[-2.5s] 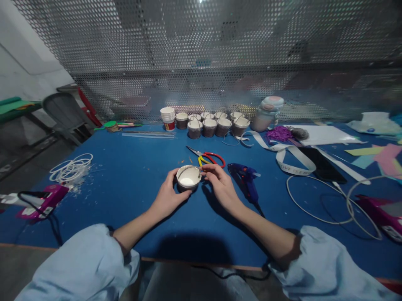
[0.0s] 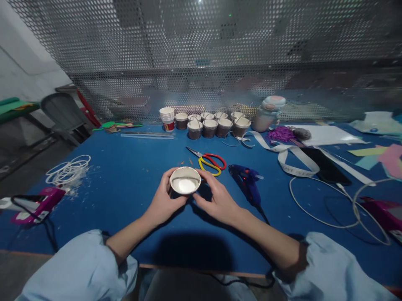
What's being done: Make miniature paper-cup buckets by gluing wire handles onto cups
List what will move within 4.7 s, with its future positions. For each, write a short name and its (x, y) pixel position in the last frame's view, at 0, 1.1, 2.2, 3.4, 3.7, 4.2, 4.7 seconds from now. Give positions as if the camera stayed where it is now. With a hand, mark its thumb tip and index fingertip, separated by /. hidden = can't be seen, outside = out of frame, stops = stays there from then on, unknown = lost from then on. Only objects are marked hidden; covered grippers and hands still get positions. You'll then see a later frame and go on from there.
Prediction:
brown-wrapped paper cup with wire handle: (185, 182) (189, 185) (186, 194) (185, 195) stops
left hand: (188, 195)/(179, 171) (179, 178)/(180, 176) (185, 180)/(185, 179) (181, 180)/(179, 178) (180, 181)/(179, 182) (179, 183)/(179, 177) (180, 184)/(182, 181)
right hand: (195, 193)/(192, 171) (188, 197)/(194, 178) (196, 185)/(192, 184) (193, 187)/(187, 185) stops

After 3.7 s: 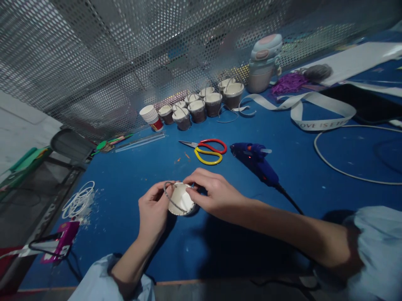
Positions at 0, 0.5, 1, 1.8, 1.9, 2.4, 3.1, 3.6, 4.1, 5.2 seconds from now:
brown-wrapped paper cup with wire handle: (182, 199) (182, 200) (181, 201) (180, 202) (180, 202) (181, 203) (181, 204) (180, 204) (181, 207) (180, 211)
left hand: (174, 185)/(174, 185) (174, 188)/(173, 180) (174, 189)/(177, 184) (171, 189)/(177, 189) (173, 188)/(178, 188) (172, 192)/(176, 187) (171, 190)/(176, 190) (177, 193)/(174, 183) (176, 192)/(171, 183) (176, 196)/(170, 186)
right hand: (188, 188)/(181, 188) (189, 188)/(182, 186) (188, 189)/(181, 188) (186, 192)/(180, 190) (186, 191)/(180, 190) (186, 191)/(180, 190) (187, 192)/(180, 191) (186, 193)/(179, 191) (186, 195)/(179, 195) (179, 197)/(174, 192)

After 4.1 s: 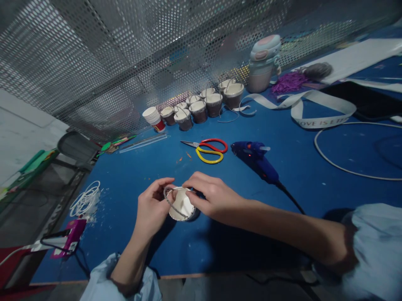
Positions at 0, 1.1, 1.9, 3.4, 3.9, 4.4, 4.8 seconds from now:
blue hot glue gun: (254, 158) (254, 158) (254, 158) (254, 158) (254, 158) (251, 152) (230, 201)
left hand: (178, 190)/(173, 181) (178, 194)/(173, 184) (177, 194)/(171, 184) (174, 188)/(176, 182) (173, 190)/(175, 183) (171, 189)/(175, 188) (171, 190)/(174, 190)
right hand: (188, 193)/(181, 192) (182, 195)/(176, 190) (177, 189)/(176, 190) (180, 182)/(175, 184) (269, 163)/(278, 166) (246, 160)/(255, 166) (226, 213)/(229, 215)

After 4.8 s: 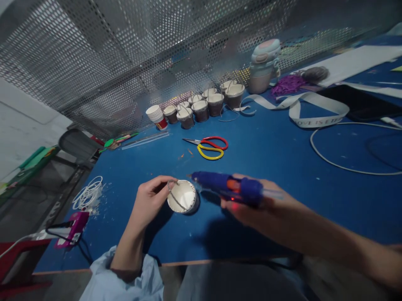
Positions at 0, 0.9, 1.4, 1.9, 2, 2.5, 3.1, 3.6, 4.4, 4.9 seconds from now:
brown-wrapped paper cup with wire handle: (183, 197) (184, 201) (183, 201) (183, 202) (183, 202) (183, 203) stops
blue hot glue gun: (231, 188) (206, 203) (204, 209) (202, 216) stops
left hand: (174, 183)/(177, 183) (174, 188)/(178, 187) (172, 188)/(178, 188) (172, 189)/(178, 189) (172, 189)/(178, 189) (172, 189)/(179, 189) stops
right hand: (228, 200)/(230, 203) (206, 218)/(211, 219) (206, 223)/(209, 225) (206, 228)/(204, 227) (207, 230)/(203, 228) (211, 234)/(204, 227) (211, 235)/(204, 229) (210, 233)/(203, 230) (212, 232)/(199, 225) (209, 232)/(199, 227)

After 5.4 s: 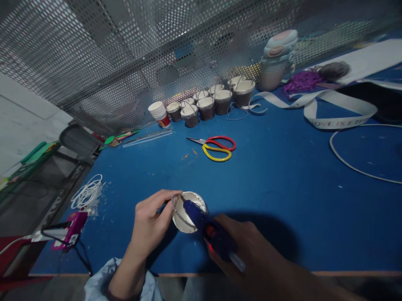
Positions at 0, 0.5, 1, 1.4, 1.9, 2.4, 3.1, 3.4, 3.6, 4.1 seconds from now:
blue hot glue gun: (210, 229) (222, 219) (227, 212) (229, 212) (239, 209) (251, 202) (255, 200) (255, 199) (250, 201) (259, 207)
left hand: (176, 197)/(183, 197) (176, 197)/(182, 197) (179, 200)/(181, 194) (159, 204)/(164, 192) (153, 206)/(157, 205) (147, 212)/(151, 217) (83, 213)/(90, 220) (105, 214)/(112, 213) (121, 212)/(127, 207) (197, 225)/(177, 184)
right hand: (218, 245)/(206, 240) (220, 232)/(223, 246) (218, 227)/(231, 247) (220, 228)/(236, 252) (224, 227)/(241, 253) (228, 216)/(240, 249) (229, 217)/(240, 239) (234, 217)/(241, 237) (229, 221)/(240, 242) (238, 226)/(240, 243)

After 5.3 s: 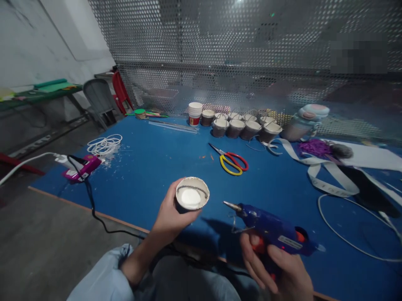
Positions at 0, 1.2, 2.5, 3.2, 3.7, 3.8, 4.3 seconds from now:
brown-wrapped paper cup with wire handle: (192, 196) (182, 122) (207, 122) stops
blue hot glue gun: (276, 232) (281, 168) (275, 180) stops
left hand: (199, 207)/(187, 181) (192, 128)/(183, 119) (211, 126)/(202, 118) (210, 129)/(203, 120) unknown
right hand: (269, 243)/(252, 244) (270, 170)/(269, 178) (305, 179)/(297, 189) (299, 180)/(295, 187) (298, 181)/(292, 187) stops

